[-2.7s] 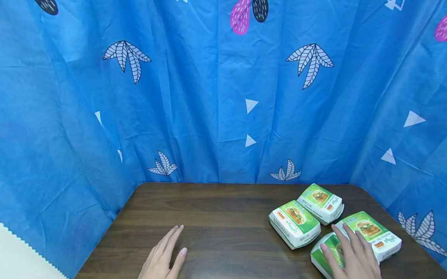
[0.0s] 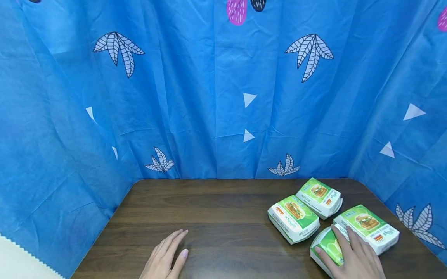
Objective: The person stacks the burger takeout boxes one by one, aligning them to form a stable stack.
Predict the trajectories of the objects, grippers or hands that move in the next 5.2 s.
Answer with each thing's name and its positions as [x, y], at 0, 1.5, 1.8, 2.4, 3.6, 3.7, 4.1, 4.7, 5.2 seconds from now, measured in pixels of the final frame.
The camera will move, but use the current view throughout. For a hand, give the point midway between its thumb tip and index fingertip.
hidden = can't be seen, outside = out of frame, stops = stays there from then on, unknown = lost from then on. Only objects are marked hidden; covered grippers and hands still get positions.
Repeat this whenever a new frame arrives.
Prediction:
green and white burger box: [335, 251] [334, 251] [334, 250] [332, 251] [327, 250] [327, 250] [323, 250] [319, 248] [314, 248]
left hand: [186, 244] [187, 245] [188, 245] [187, 243] [190, 243] [190, 244] [191, 244] [193, 245] [195, 247]
right hand: [329, 240] [325, 242] [324, 242] [323, 243] [318, 242] [318, 241] [314, 240] [308, 237] [301, 239]

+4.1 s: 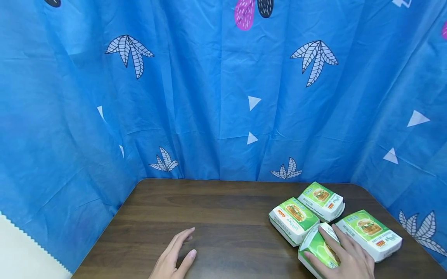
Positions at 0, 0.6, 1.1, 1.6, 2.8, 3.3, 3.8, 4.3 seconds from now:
green and white burger box: [325, 253] [320, 250] [316, 249] [307, 248] [286, 247] [275, 249] [266, 252] [259, 255]
left hand: [194, 242] [196, 242] [198, 244] [198, 245] [202, 249] [202, 249] [204, 252] [204, 253]
right hand: [316, 242] [310, 239] [303, 241] [292, 241] [269, 247] [257, 248] [248, 250] [240, 255]

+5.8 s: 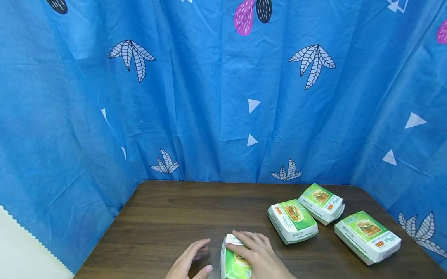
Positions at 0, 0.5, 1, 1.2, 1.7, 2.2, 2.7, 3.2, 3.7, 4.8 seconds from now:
left hand: [209, 255] [210, 257] [212, 260] [214, 260] [218, 263] [220, 259] [224, 255] [228, 251] [233, 255] [231, 256]
right hand: [226, 268] [226, 269] [226, 270] [228, 268] [234, 246] [247, 228] [256, 218] [266, 212] [278, 207] [290, 211]

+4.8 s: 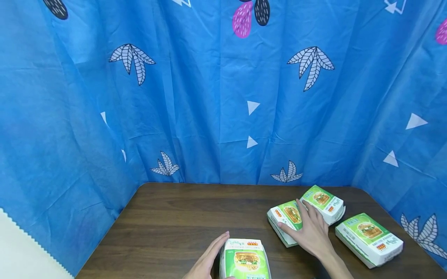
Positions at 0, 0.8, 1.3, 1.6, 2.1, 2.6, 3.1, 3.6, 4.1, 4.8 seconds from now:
green and white burger box: [293, 222] [291, 223] [291, 223] [290, 223] [289, 223] [288, 222] [287, 220] [284, 219] [281, 217] [277, 219]
right hand: [290, 213] [289, 217] [288, 216] [288, 216] [287, 216] [285, 216] [284, 214] [283, 212] [280, 212] [277, 213]

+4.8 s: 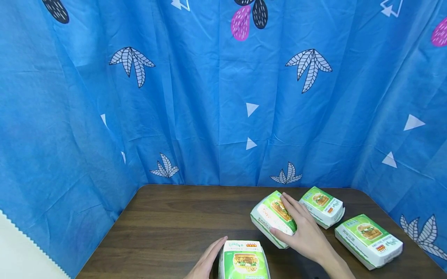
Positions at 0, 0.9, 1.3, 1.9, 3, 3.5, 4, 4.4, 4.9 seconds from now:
green and white burger box: [276, 219] [270, 224] [266, 228] [260, 237] [249, 251] [248, 253] stops
left hand: [227, 267] [227, 269] [228, 263] [227, 263] [226, 262] [227, 263] [225, 261] [220, 254] [221, 246]
right hand: [276, 214] [270, 219] [266, 224] [260, 233] [250, 249] [248, 253] [248, 252] [248, 251] [252, 248]

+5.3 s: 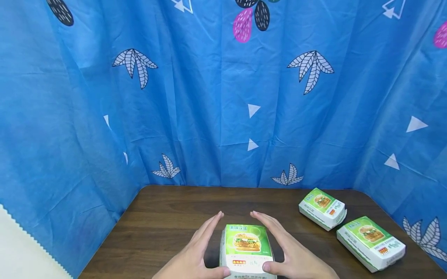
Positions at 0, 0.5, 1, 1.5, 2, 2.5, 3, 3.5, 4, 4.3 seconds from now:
left hand: [223, 242] [232, 237] [231, 238] [232, 239] [232, 240] stops
right hand: [258, 239] [270, 221] [289, 207] [303, 203] [315, 199] [327, 199] [340, 202] [349, 205] [360, 210] [364, 215]

